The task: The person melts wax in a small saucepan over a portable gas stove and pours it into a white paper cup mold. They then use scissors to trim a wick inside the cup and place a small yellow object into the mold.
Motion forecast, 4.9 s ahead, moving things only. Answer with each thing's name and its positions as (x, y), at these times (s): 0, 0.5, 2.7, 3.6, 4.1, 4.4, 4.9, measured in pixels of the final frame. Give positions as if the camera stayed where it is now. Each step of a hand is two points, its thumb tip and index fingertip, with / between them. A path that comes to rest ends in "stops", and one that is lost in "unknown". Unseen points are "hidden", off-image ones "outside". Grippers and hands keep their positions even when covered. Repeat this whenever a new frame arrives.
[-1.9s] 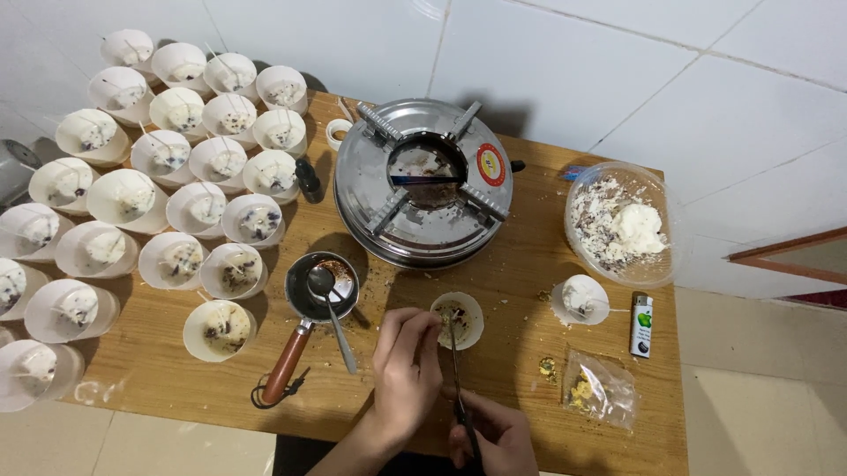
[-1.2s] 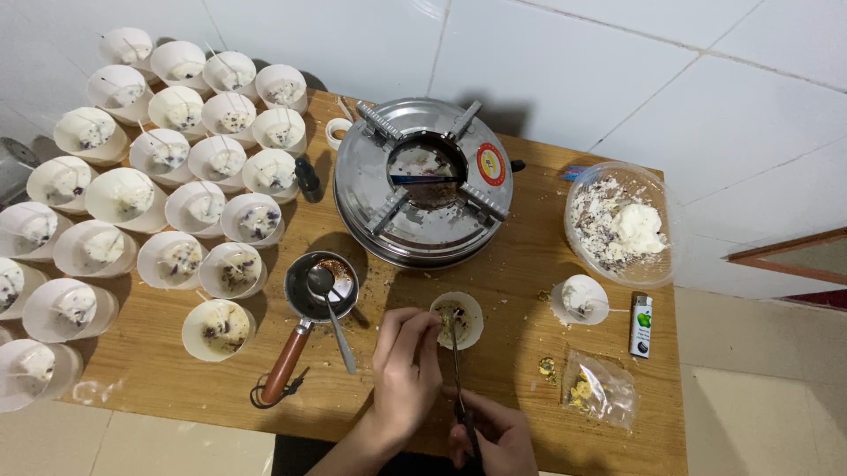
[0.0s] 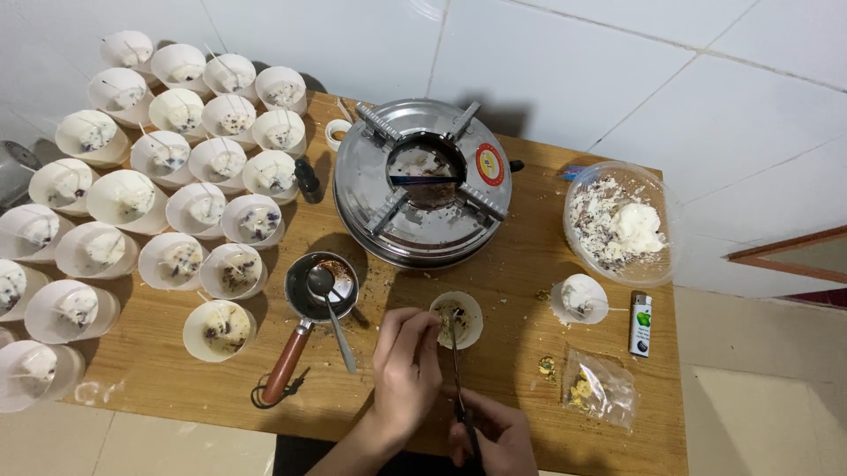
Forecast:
black-handled scissors: (459, 398) (458, 399) (520, 346) stops
small saucepan with wooden handle: (319, 291) (319, 291) (319, 291) (329, 293) (347, 293) (356, 303) (360, 305)
metal spoon: (332, 315) (332, 315) (332, 315) (332, 315) (373, 301) (371, 320) (369, 321)
small yellow dried flower: (445, 317) (446, 316) (512, 431) (512, 431) (512, 431) hidden hidden
left hand: (431, 324)/(436, 319) (432, 325)/(437, 320) outside/(505, 441) (312, 372)/(305, 336) (320, 381)/(322, 349) (326, 389)/(329, 355) (327, 389)/(329, 356)
right hand: (446, 428)/(443, 387) (446, 432)/(443, 386) outside (346, 378)/(367, 322) (391, 333)/(377, 314) (405, 346)/(385, 329) (408, 350)/(388, 339)

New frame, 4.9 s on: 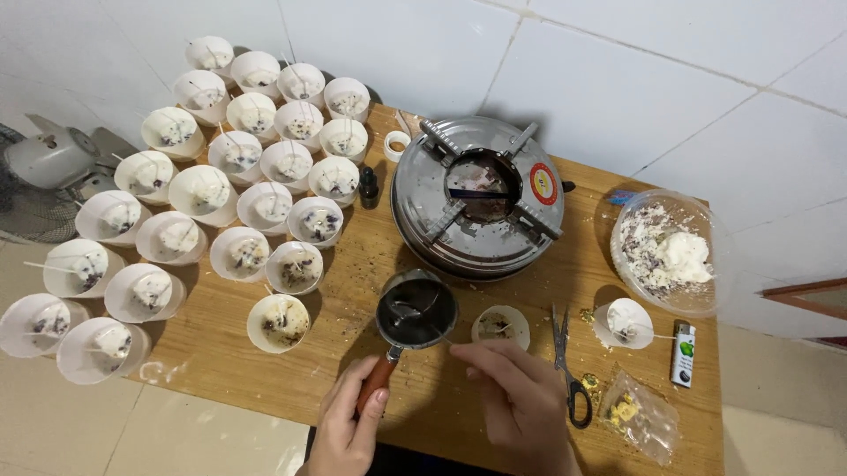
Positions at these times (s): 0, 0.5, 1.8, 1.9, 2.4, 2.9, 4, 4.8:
metal spoon: (435, 331) (444, 333) (432, 332) (436, 331) (441, 331) (441, 332) (444, 332) (417, 352)
right hand: (476, 361)/(457, 350) (483, 374)/(466, 366) (481, 363)/(456, 357) (483, 366)/(456, 364) (486, 374)/(464, 365) (478, 366)/(457, 360) (461, 366)/(452, 354) (433, 412)/(436, 381)

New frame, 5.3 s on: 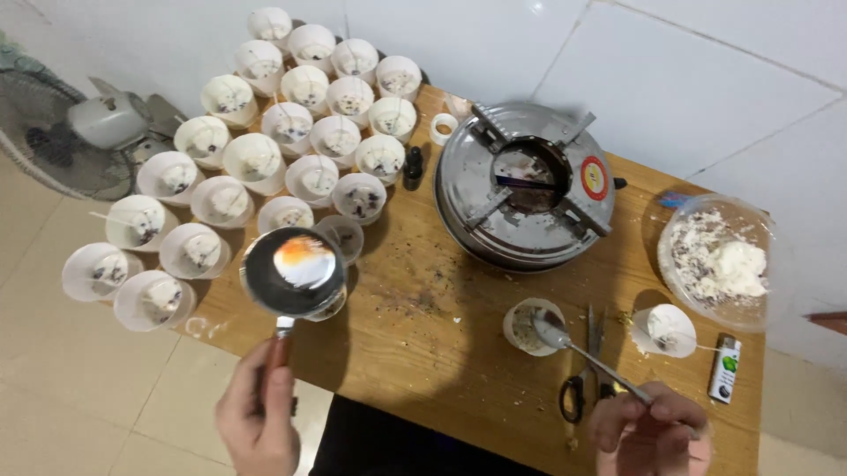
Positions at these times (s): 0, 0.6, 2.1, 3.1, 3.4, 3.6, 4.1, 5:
small saucepan with wooden handle: (292, 276) (435, 329) (428, 302) (476, 300) stops
metal spoon: (602, 366) (465, 364) (484, 329) stops
white paper cup with wax and wick: (533, 327) (533, 327) (557, 341) (552, 344) (552, 344) (549, 344) (575, 374) (533, 373)
left hand: (287, 372)/(284, 344) (391, 397)/(397, 378) (388, 367)/(393, 348) (428, 356)/(435, 335) (430, 355)/(426, 325) (432, 358)/(428, 332) (509, 427)/(499, 373) (532, 402)/(517, 338)
right hand: (677, 432)/(651, 415) (470, 424)/(470, 389) (531, 358)/(608, 307) (553, 389)/(621, 337) (527, 379)/(603, 322) (526, 369)/(591, 319) (550, 405)/(631, 339) outside/(641, 370)

